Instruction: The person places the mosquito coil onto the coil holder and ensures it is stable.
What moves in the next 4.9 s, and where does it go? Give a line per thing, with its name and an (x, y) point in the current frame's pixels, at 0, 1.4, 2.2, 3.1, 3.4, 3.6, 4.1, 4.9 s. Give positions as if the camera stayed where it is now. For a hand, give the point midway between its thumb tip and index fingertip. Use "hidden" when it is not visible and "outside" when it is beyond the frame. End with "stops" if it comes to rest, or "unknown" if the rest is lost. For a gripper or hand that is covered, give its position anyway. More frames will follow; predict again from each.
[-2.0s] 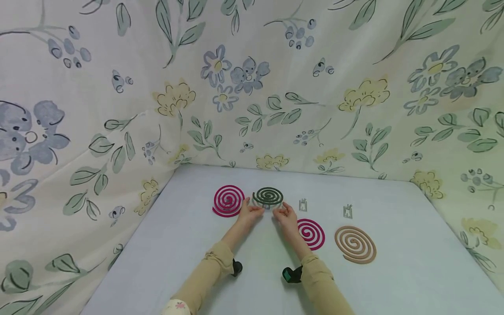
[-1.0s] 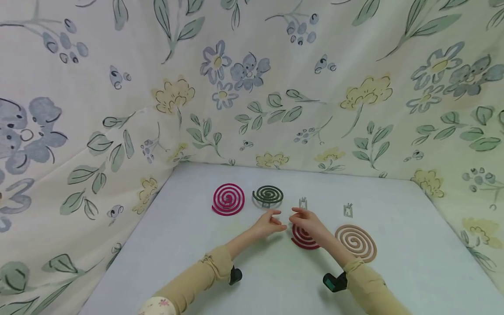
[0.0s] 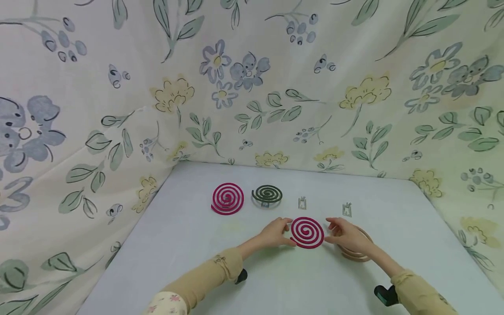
magenta mosquito coil: (307, 233) (307, 233) (308, 234) (310, 225) (311, 217) (312, 213) (313, 204) (308, 201)
left hand: (294, 235) (295, 237) (297, 235) (300, 224) (299, 217) (298, 213) (297, 209) (297, 206)
right hand: (326, 232) (318, 237) (319, 237) (323, 231) (325, 220) (326, 216) (327, 209) (320, 208)

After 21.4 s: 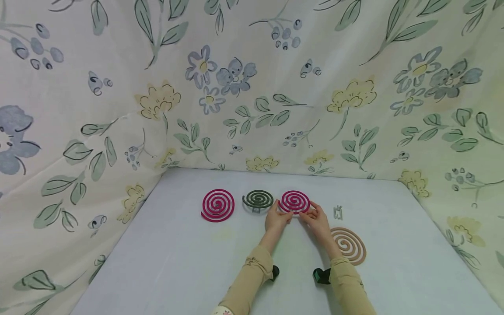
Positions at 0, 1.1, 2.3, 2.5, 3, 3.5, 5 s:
left hand: (284, 207) (284, 206) (284, 207) (284, 207) (283, 210) (288, 220) (334, 254)
right hand: (306, 208) (306, 208) (307, 208) (307, 209) (309, 214) (309, 220) (360, 241)

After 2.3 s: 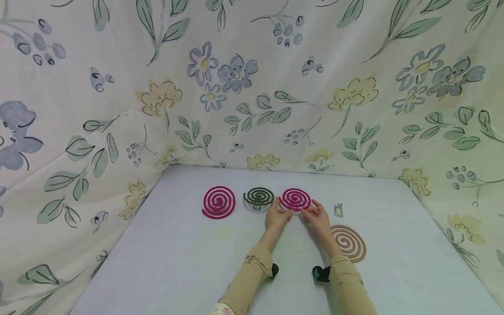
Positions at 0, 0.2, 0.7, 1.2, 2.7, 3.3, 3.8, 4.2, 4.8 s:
left hand: (284, 204) (284, 204) (284, 207) (289, 218) (334, 251) (335, 249) (332, 246) (330, 243) (329, 240)
right hand: (307, 205) (308, 207) (309, 212) (310, 218) (361, 238) (360, 245) (357, 246) stops

